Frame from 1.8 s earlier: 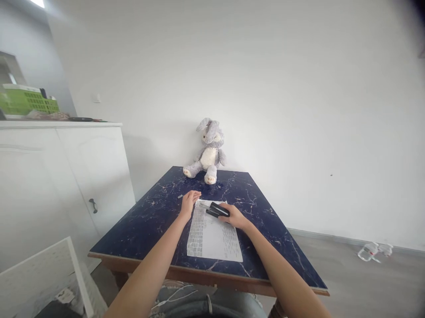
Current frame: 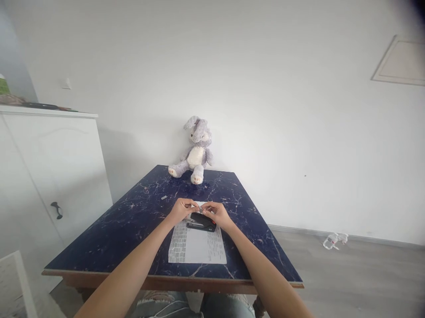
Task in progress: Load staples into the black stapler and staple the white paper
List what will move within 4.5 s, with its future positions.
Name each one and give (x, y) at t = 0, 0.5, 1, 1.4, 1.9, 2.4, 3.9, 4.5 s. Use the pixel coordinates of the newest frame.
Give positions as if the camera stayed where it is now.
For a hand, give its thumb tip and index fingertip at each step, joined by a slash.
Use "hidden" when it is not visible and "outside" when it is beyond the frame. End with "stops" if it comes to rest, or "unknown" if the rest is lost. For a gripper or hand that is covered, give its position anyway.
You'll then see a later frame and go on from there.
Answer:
strip of staples: (163, 198) (168, 196) (172, 195) (175, 194) (183, 199) hidden (176, 194) (187, 198)
strip of staples: (199, 208) (226, 206) (225, 201) (225, 201) (226, 202) (226, 202) (230, 204) (225, 201)
left hand: (200, 209)/(198, 210) (163, 193)/(166, 194) (164, 201)/(166, 200) (173, 195)/(176, 195) (184, 198)/(185, 197) (166, 203)/(170, 200) (174, 193)/(178, 192) (189, 200)/(187, 194)
right hand: (202, 213)/(201, 210) (228, 207)/(225, 207) (229, 204)/(225, 200) (216, 206)/(213, 207) (224, 201)/(224, 208) (232, 204)/(228, 204) (237, 206)/(234, 203) (229, 202)/(228, 202)

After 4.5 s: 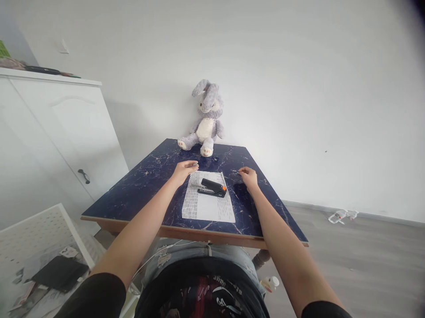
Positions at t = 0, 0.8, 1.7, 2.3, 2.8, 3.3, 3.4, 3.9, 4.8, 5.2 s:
black stapler: (212, 188) (219, 182) (220, 181) (219, 181) (219, 181) (219, 181) (220, 181) (221, 178) (241, 181) (232, 185)
strip of staples: (197, 165) (203, 173) (209, 179) hidden hidden hidden hidden hidden hidden hidden
left hand: (199, 168)/(197, 162) (207, 177)/(206, 172) (211, 181)/(209, 182) (212, 180)/(210, 181) (212, 181)/(210, 182) (204, 182)/(208, 181) (204, 182)/(207, 180) (207, 178)/(210, 173) (216, 189)/(218, 181) (216, 192)/(220, 186)
right hand: (239, 171)/(238, 172) (219, 185)/(217, 180) (219, 185)/(217, 179) (219, 185)/(217, 180) (219, 184)/(217, 179) (219, 185)/(218, 179) (219, 185)/(217, 180) (222, 181)/(220, 177) (240, 184)/(237, 179) (229, 189)/(226, 185)

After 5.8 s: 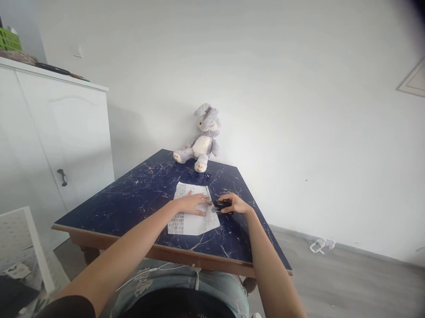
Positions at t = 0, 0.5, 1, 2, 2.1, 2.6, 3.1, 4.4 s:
white paper with writing: (193, 209) (190, 209) (193, 207) (197, 205) (198, 207) (200, 215) (204, 221) (203, 221)
right hand: (221, 212)/(219, 207) (224, 210)/(221, 205) (228, 219)/(223, 213) (219, 210)/(221, 207) (219, 210)/(221, 206) (219, 192)/(224, 203) (221, 190)/(230, 201) (221, 192)/(233, 199)

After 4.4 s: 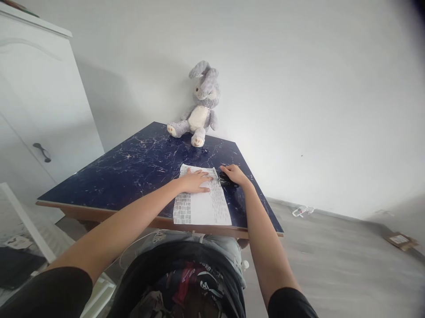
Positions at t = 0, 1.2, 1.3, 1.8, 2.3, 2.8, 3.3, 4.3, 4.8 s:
black stapler: (227, 179) (225, 181) (223, 180) (220, 183) (220, 184) (236, 184) (216, 175) (221, 178) (221, 178)
white paper with writing: (201, 194) (186, 182) (185, 183) (182, 187) (182, 187) (185, 184) (190, 188) (181, 188) (185, 187)
left hand: (211, 192)/(214, 180) (209, 186)/(206, 174) (210, 186)/(206, 175) (212, 193)/(211, 180) (211, 193)/(210, 178) (209, 196)/(213, 181) (200, 205)/(210, 201) (190, 189)/(200, 176) (196, 190)/(203, 172)
right hand: (219, 166)/(231, 173) (216, 168)/(227, 175) (216, 167)/(225, 176) (216, 171)/(216, 177) (219, 170)/(218, 176) (232, 184)/(236, 182) (214, 179)/(215, 174) (231, 180)/(224, 176) (223, 183)/(222, 179)

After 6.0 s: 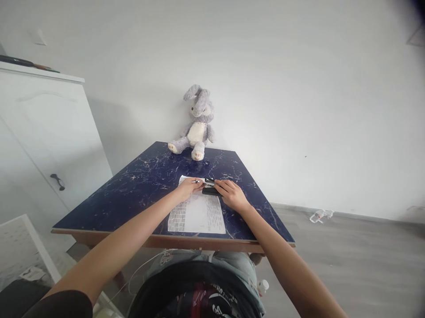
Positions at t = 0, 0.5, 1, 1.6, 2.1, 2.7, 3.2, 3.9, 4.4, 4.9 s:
black stapler: (212, 187) (210, 188) (210, 189) (222, 187) (216, 187) (220, 191) (156, 186) stops
white paper with writing: (197, 206) (197, 206) (197, 206) (197, 206) (197, 206) (209, 207) (220, 209) (140, 202) (141, 206) (143, 204)
left hand: (205, 182)/(203, 182) (204, 183)/(202, 183) (205, 182)/(203, 183) (208, 185)/(207, 186) (209, 186)/(206, 182) (204, 192)/(206, 189) (215, 201)/(215, 189) (143, 195)/(151, 183) (138, 193)/(146, 182) (132, 176)/(137, 177)
right hand: (225, 191)/(213, 187) (220, 193)/(211, 189) (222, 192)/(211, 187) (222, 191)/(222, 184) (216, 191)/(216, 187) (220, 196)/(224, 194) (229, 178)/(225, 177) (168, 165)/(166, 165) (165, 159)/(162, 154) (168, 223)/(178, 224)

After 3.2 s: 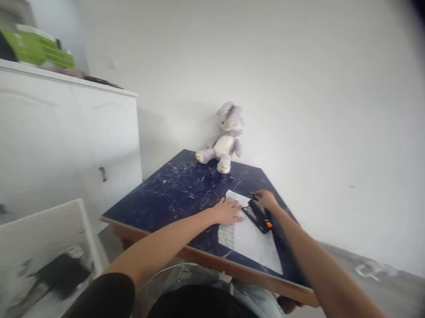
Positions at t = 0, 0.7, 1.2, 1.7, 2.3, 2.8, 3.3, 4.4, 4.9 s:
black stapler: (258, 216) (258, 216) (258, 216) (258, 216) (258, 216) (180, 193) (230, 181) (226, 191) (227, 191)
white paper with writing: (248, 231) (169, 205) (168, 210) (170, 208) (170, 208) (166, 204) (201, 212) (221, 214) (221, 214)
left hand: (242, 220)/(241, 206) (172, 199)/(179, 189) (168, 196)/(175, 186) (164, 179)/(167, 181) (160, 186)/(165, 183) (164, 190)/(169, 185) (195, 200)/(196, 192) (215, 179)/(218, 183) (212, 175)/(215, 182)
right hand: (256, 196)/(252, 195) (195, 173)/(193, 173) (195, 168)/(193, 162) (193, 233)/(201, 237) (199, 205)/(202, 207) (181, 200)/(184, 192) (231, 181)/(231, 182) (235, 184)/(229, 189) (233, 187)/(226, 190)

